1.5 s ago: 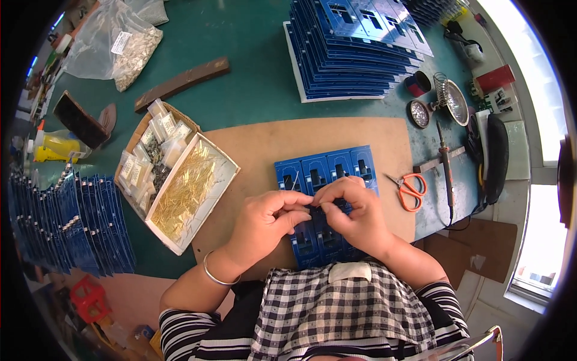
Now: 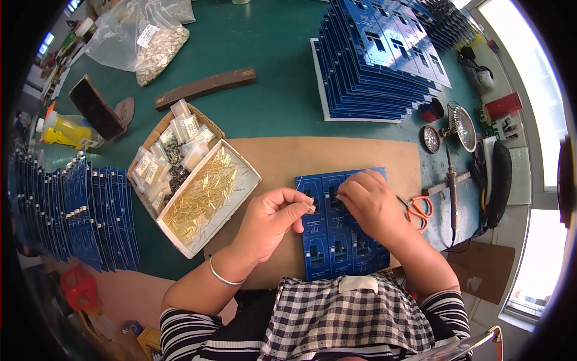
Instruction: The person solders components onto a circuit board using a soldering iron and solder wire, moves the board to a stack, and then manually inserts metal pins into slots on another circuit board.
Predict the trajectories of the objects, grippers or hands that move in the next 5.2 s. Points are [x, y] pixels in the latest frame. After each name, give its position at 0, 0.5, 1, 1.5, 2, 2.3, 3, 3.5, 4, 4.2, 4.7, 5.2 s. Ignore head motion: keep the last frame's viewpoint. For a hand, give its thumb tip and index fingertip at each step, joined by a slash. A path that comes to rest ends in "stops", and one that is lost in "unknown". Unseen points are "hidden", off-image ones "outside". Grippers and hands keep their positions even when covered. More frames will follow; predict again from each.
small bunch of gold metal pins: [312, 208] [322, 214] [324, 216] [312, 209] [309, 208] [308, 209] [306, 212] hidden hidden hidden hidden hidden
gold metal pin: hidden hidden [375, 200] [377, 188] [376, 189] hidden hidden hidden hidden hidden hidden hidden
left hand: [304, 204]/[307, 200] [317, 211]/[321, 208] [319, 221]/[322, 217] [306, 214]/[307, 205] [303, 213]/[303, 203] [303, 215]/[299, 203] [303, 215]/[301, 212] [285, 229]/[289, 230] [150, 197]/[153, 175] [150, 197]/[147, 177] [172, 201]/[172, 190] [189, 199]/[191, 189]
right hand: [345, 199]/[340, 191] [333, 225]/[336, 213] [377, 202]/[382, 200] [380, 191]/[384, 189] [379, 190]/[383, 186] [378, 192]/[378, 186] [385, 198]/[388, 186] [323, 225]/[323, 220] [321, 210]/[322, 207] [321, 210]/[321, 208] [323, 217]/[320, 212] [325, 225]/[315, 203]

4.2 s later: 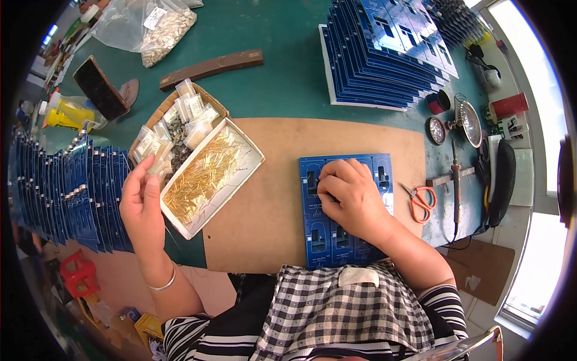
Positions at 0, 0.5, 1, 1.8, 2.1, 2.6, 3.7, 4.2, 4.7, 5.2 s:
small bunch of gold metal pins: hidden hidden hidden [199, 176] [299, 221] [312, 223] [302, 210] [298, 202] [307, 211] [317, 214]
left hand: [151, 176]/[149, 157] [174, 181]/[174, 170] [191, 180]/[193, 170] [198, 183]/[198, 170] [287, 225]/[293, 217] [308, 228]/[307, 204] [293, 210]/[297, 205] [288, 201]/[290, 202] [300, 207]/[301, 207] [312, 216]/[311, 213]
right hand: [325, 196]/[325, 193] [327, 203]/[324, 196] [328, 211]/[319, 188] [326, 221]/[319, 192] [324, 222]/[319, 197] [319, 225]/[317, 218] [324, 195]/[327, 190] [323, 200]/[320, 193] [315, 216]/[316, 209] [323, 215]/[324, 213]

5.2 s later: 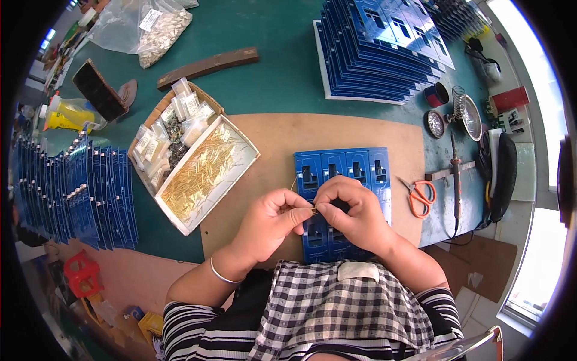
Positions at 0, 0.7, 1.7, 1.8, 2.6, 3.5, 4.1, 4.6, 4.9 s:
right hand: [319, 210]/[320, 208] [345, 188]/[348, 185] [347, 193]/[343, 184] [350, 197]/[344, 186] [342, 193]/[339, 185] [344, 209]/[341, 181] [340, 219]/[341, 184] [338, 215]/[337, 186] [338, 207]/[340, 184]

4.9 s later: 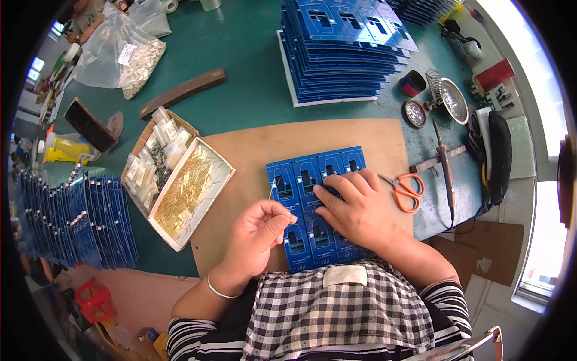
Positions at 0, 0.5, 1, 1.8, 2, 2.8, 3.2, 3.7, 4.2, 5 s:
small bunch of gold metal pins: [294, 218] [292, 207] [297, 217] [281, 205] [282, 206] [287, 210] [288, 211] [289, 212] [289, 215] hidden
gold metal pin: hidden hidden [325, 205] [340, 187] [340, 187] hidden hidden hidden hidden hidden
left hand: [284, 216]/[286, 214] [283, 203]/[283, 208] [292, 217]/[290, 215] [273, 205]/[271, 201] unknown
right hand: [320, 213]/[319, 189] [314, 211]/[313, 193] [333, 205]/[335, 202] [346, 191]/[347, 187] [346, 191]/[346, 188] [345, 199]/[340, 190] [342, 195]/[341, 189] [348, 204]/[340, 185] [342, 211]/[340, 184] [341, 204]/[345, 205]

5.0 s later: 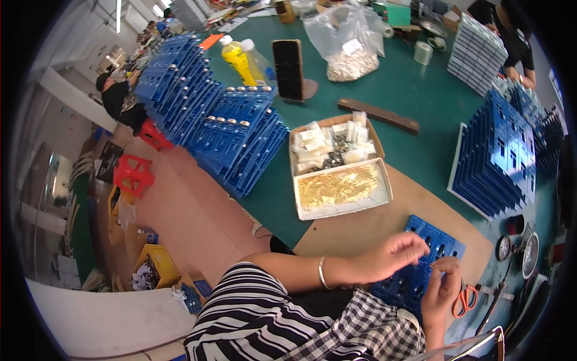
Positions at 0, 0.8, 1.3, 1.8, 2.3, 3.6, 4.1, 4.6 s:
left hand: [419, 252]/[425, 249] [310, 184]/[315, 175] [306, 181]/[311, 174] [310, 180]/[313, 174] [321, 181]/[324, 173] [316, 179]/[318, 172] [308, 181]/[314, 177] [324, 180]/[325, 178]
right hand: [431, 270]/[434, 272] [446, 270]/[449, 269] [444, 269]/[448, 267] [444, 270]/[448, 266] [451, 278]/[454, 267] [448, 282]/[452, 268] [434, 284]/[457, 262] [436, 275]/[458, 253]

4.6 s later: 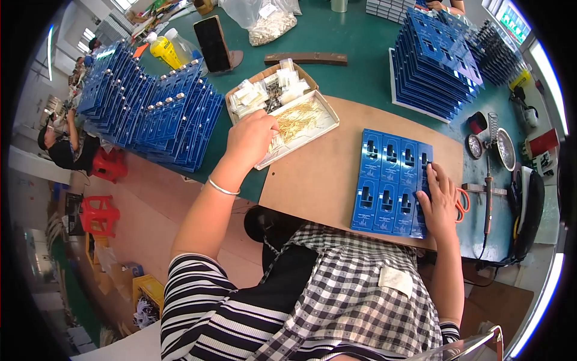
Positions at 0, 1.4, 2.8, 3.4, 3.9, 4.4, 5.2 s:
small bunch of gold metal pins: hidden [347, 194] [368, 214] [366, 211] [359, 203] stops
left hand: [273, 132]/[273, 130] [342, 195]/[344, 187] [362, 218]/[365, 205] [360, 214]/[362, 207] [354, 207]/[354, 202] stops
right hand: [418, 194]/[432, 167] [414, 202]/[426, 171] [372, 218]/[374, 215] [373, 214]/[374, 210] [381, 208]/[382, 204] [379, 203]/[382, 200] [378, 201]/[380, 197]

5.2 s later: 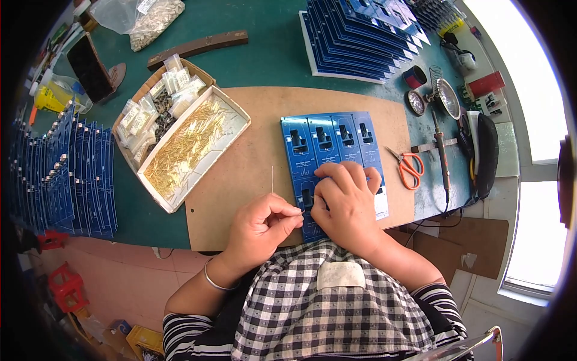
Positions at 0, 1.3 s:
left hand: [297, 219]/[295, 214] [299, 219]/[295, 195]
right hand: [321, 197]/[322, 193] [320, 216]/[314, 202]

